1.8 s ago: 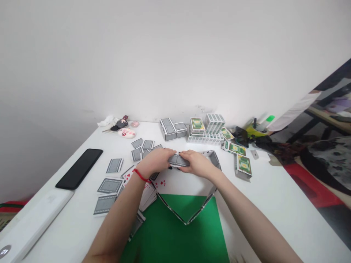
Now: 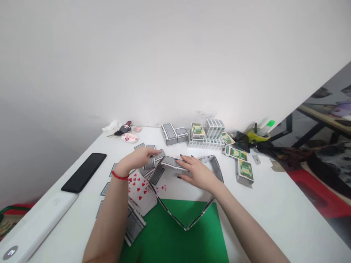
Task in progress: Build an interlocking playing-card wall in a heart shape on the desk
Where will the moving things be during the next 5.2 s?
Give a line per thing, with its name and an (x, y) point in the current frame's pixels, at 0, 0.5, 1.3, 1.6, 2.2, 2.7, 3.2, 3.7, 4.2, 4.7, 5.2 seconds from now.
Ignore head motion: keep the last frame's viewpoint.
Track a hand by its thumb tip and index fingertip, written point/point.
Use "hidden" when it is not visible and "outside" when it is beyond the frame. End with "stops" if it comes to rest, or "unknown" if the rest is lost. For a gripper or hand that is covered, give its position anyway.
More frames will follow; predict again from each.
gray-backed red-suit playing card: hidden hidden (140, 158) (143, 157) (157, 161) (156, 154) (157, 152) (158, 154) (158, 155) (158, 157) (162, 156)
left hand: (151, 157)/(162, 155) (140, 177)/(139, 164) (135, 158)/(134, 162) (143, 157)/(144, 159) (155, 159)/(156, 148) (153, 150)/(153, 143) (154, 149)/(153, 146) (156, 151)/(154, 147) (156, 154)/(155, 149) (157, 157)/(158, 154) (159, 154)/(161, 156)
right hand: (180, 177)/(177, 162) (185, 173)/(182, 157) (199, 169)/(195, 155) (194, 173)/(189, 165) (204, 165)/(197, 164) (198, 157)/(192, 148) (173, 168)/(172, 154) stops

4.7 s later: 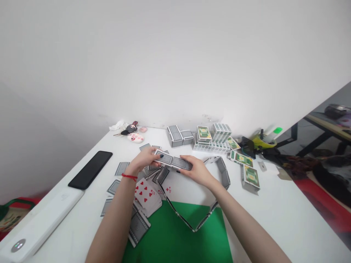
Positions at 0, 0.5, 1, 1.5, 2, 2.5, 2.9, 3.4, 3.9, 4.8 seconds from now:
gray-backed red-suit playing card: (164, 158) (168, 158) (172, 159) (174, 159) (171, 156) (169, 154) (171, 154) (172, 154) stops
left hand: (164, 158)/(164, 155) (165, 155)/(167, 157) (168, 152)/(170, 158) (167, 163)/(174, 156) (164, 157)/(170, 155) (165, 153)/(164, 158) (168, 154)/(166, 161) (170, 156)/(167, 163) (170, 154)/(169, 162) (170, 153)/(169, 161)
right hand: (180, 170)/(179, 157) (180, 168)/(179, 156) (180, 169)/(179, 157) (180, 166)/(180, 155) (180, 161)/(176, 155) (181, 158)/(179, 155) stops

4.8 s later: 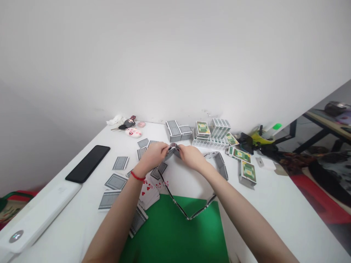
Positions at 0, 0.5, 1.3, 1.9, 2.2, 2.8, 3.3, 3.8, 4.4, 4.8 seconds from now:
gray-backed red-suit playing card: (172, 147) (171, 148) (160, 145) (166, 148) (168, 147) (168, 148) stops
left hand: (168, 148)/(167, 155) (168, 149)/(165, 157) (153, 144)/(159, 143) (165, 149)/(165, 154) (166, 148)/(171, 147) (166, 149)/(170, 150) (166, 149)/(170, 151) (166, 148)/(170, 148) (166, 150)/(170, 152) (165, 151)/(168, 154)
right hand: (180, 150)/(180, 152) (180, 151)/(179, 152) (183, 158)/(177, 152) stops

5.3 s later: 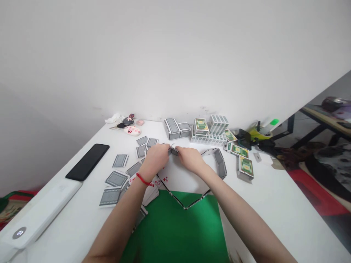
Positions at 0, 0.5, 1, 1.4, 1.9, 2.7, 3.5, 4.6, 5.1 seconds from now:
left hand: (164, 151)/(168, 150) (164, 152)/(167, 152) (164, 149)/(168, 148) (164, 149)/(167, 151) (163, 151)/(166, 153) (164, 149)/(166, 153) (166, 150)/(171, 150) (167, 150)/(179, 143) (164, 154)/(179, 146)

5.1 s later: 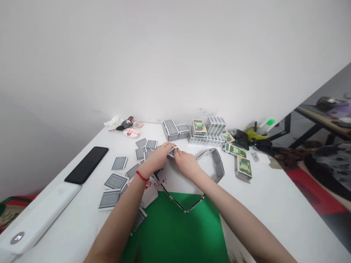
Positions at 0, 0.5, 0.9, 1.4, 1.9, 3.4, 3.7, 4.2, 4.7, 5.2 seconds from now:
left hand: (164, 156)/(178, 148) (167, 151)/(175, 147) (169, 149)/(176, 149) (171, 153)/(174, 148) (172, 151)/(173, 151) (168, 153)/(165, 151) (168, 153)/(164, 152) (168, 153)/(165, 152) (168, 151)/(166, 153) (169, 152)/(173, 154)
right hand: (179, 158)/(175, 151) (180, 158)/(175, 152) (179, 158)/(174, 150) (177, 159)/(174, 151) (172, 164)/(174, 152) (171, 163)/(170, 157) (171, 163)/(168, 156) (170, 164)/(168, 154) (170, 165)/(170, 152) (170, 167)/(171, 154)

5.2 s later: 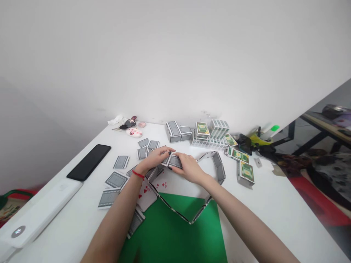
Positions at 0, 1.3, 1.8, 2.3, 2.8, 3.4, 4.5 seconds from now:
heart-shaped playing-card wall: (186, 183) (188, 183) (188, 183) (189, 183) (190, 184) (192, 185) (193, 188)
left hand: (171, 154)/(175, 156) (168, 150)/(174, 153) (170, 152)/(176, 153) (169, 151)/(173, 149) (164, 169)/(174, 153) (168, 167)/(175, 152) (169, 167)/(175, 151)
right hand: (172, 168)/(173, 156) (171, 167)/(174, 154) (169, 166)/(173, 154) (168, 166)/(170, 153) (171, 160)/(169, 155) (168, 162)/(167, 154) (171, 162)/(170, 154)

